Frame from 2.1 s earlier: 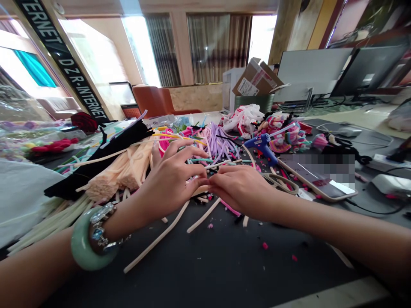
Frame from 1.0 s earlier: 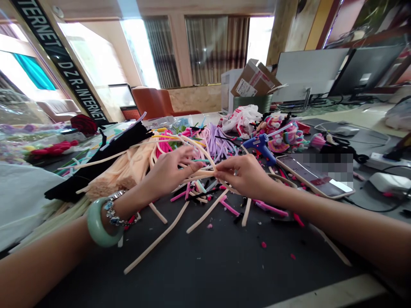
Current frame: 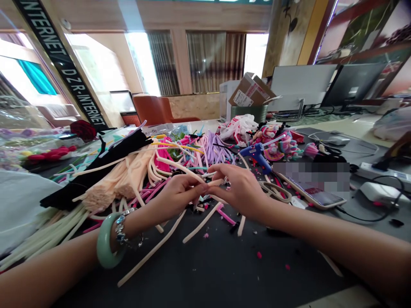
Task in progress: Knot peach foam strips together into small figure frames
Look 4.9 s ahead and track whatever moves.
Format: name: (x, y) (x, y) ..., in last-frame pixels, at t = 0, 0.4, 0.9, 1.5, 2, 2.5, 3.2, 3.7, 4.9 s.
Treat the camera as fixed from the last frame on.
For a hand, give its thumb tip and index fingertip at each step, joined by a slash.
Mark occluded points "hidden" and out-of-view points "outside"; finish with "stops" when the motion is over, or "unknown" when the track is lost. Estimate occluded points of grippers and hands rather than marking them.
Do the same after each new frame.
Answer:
peach strip bundle (figure frame): (198, 179) (204, 176) (206, 160) (194, 153) (222, 177) (228, 192) (232, 215) (233, 213) (243, 221)
left hand: (209, 187)/(208, 196) (212, 180)/(210, 187) (212, 156)/(209, 166) (199, 148)/(199, 159) (226, 173)/(219, 185) (235, 191)/(224, 205) (237, 217)/(222, 229) (237, 215)/(221, 226) (252, 233)/(228, 238)
right hand: (206, 188)/(208, 172) (210, 185)/(214, 197) (227, 180)/(229, 190) (230, 180)/(233, 192) (261, 151)/(232, 174) (250, 160)/(232, 185) (232, 195)/(227, 210) (230, 200)/(232, 203) (232, 188)/(235, 193)

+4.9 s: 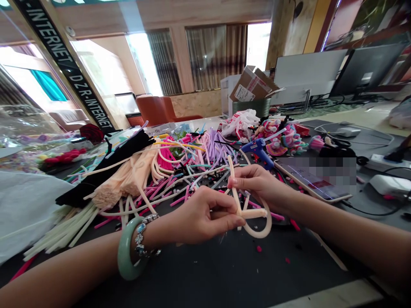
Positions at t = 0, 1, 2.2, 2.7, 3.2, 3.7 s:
peach strip bundle (figure frame): (240, 214) (239, 210) (196, 163) (169, 142) (162, 142) (157, 142)
left hand: (248, 225)/(224, 230) (243, 223)/(217, 227) (200, 160)/(203, 163) (177, 140)/(175, 144) unknown
right hand: (230, 183)/(233, 187) (246, 156)/(245, 159) (241, 156)/(239, 159) (233, 168)/(234, 173) (231, 172)/(233, 177) (232, 172)/(233, 176)

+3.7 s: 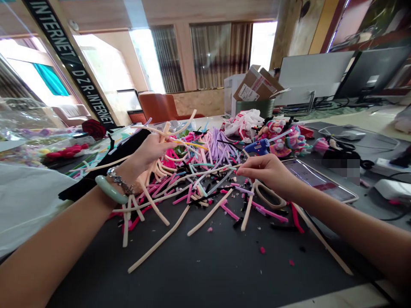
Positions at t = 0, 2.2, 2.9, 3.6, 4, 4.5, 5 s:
peach strip bundle (figure frame): (162, 139) hidden (151, 134) (182, 150) (195, 153) (190, 154) (196, 146)
single peach strip: (209, 172) (65, 43) (205, 135) (218, 146) (245, 131) (235, 135) (207, 158)
right hand: (238, 172)/(238, 176) (220, 110)/(217, 118) (253, 134)/(244, 132) (225, 160)/(223, 172) (244, 136)/(239, 142) (241, 143)/(245, 163) (220, 169)/(208, 173)

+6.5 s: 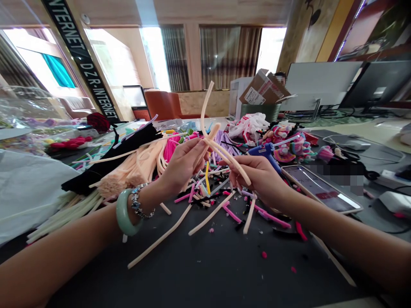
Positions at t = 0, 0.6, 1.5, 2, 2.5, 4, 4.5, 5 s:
peach strip bundle (figure frame): (207, 142) (209, 144) (206, 183) (213, 190) (213, 165) (191, 124) (182, 105) (209, 144)
single peach strip: (223, 157) (223, 160) (221, 162) (219, 163) (217, 159) (244, 214) (218, 186) (204, 126)
left hand: (208, 141)/(211, 152) (208, 140)/(211, 150) (204, 184)/(200, 194) (216, 190)/(197, 206) (217, 165)/(205, 180) (192, 126)/(190, 134) (182, 111)/(186, 123) (207, 143)/(200, 160)
right hand: (229, 166)/(222, 170) (228, 168)/(220, 169) (220, 162)/(218, 167) (227, 151)/(227, 153) (225, 145)/(250, 163) (211, 158)/(203, 164) (202, 131)/(196, 142) (203, 123)/(196, 127)

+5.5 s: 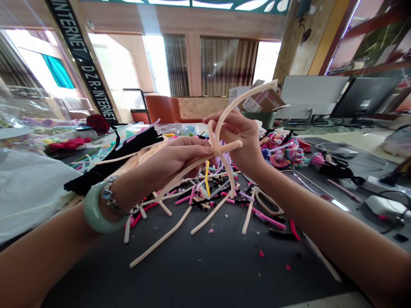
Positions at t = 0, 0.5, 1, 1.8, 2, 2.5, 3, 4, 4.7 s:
peach strip bundle (figure frame): (217, 151) (217, 154) (207, 138) (224, 174) (227, 173) (227, 175) (229, 174) (231, 174) (230, 167)
single peach strip: (211, 133) (209, 135) (196, 123) (214, 136) (223, 120) (214, 116) (199, 84) (223, 80) (220, 131)
left hand: (214, 152)/(215, 160) (218, 153)/(222, 154) (208, 140)/(208, 144) (225, 173)/(220, 179) (226, 173)/(224, 178) (228, 174)/(230, 170) (224, 171)/(226, 174) (220, 175)/(228, 176) (217, 174)/(226, 169)
right hand: (212, 125)/(204, 124) (213, 125)/(206, 125) (237, 102)/(230, 110) (224, 177)/(233, 183) (225, 177)/(236, 186) (227, 177)/(238, 188) (226, 175)/(234, 187) (228, 172)/(229, 182) (232, 165)/(232, 176)

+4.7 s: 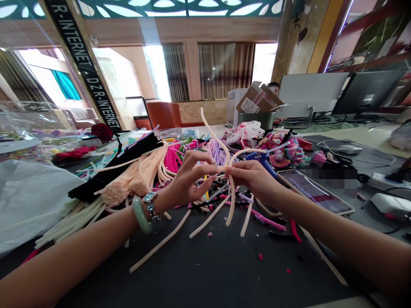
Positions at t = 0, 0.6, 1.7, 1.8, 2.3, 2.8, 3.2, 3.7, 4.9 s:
peach strip bundle (figure frame): (225, 169) (226, 169) (223, 170) (222, 170) (222, 173) (219, 180) (219, 189) (224, 180) (225, 170)
single peach strip: (213, 135) (186, 117) (195, 248) (194, 248) (178, 246) (168, 234) (168, 220) hidden hidden
left hand: (212, 177)/(220, 172) (209, 157)/(214, 165) (234, 188)/(235, 188) (234, 187)/(234, 188) (231, 189)/(226, 197) (220, 183)/(221, 189) (221, 181)/(217, 187) (223, 176)/(215, 184) (226, 181)/(226, 189)
right hand: (226, 168)/(227, 179) (228, 169)/(234, 182) (228, 170)/(233, 184) (229, 170)/(232, 183) (228, 171)/(230, 184) (226, 176)/(230, 188) (223, 187)/(235, 195) (219, 182)/(236, 190) (230, 167)/(229, 175)

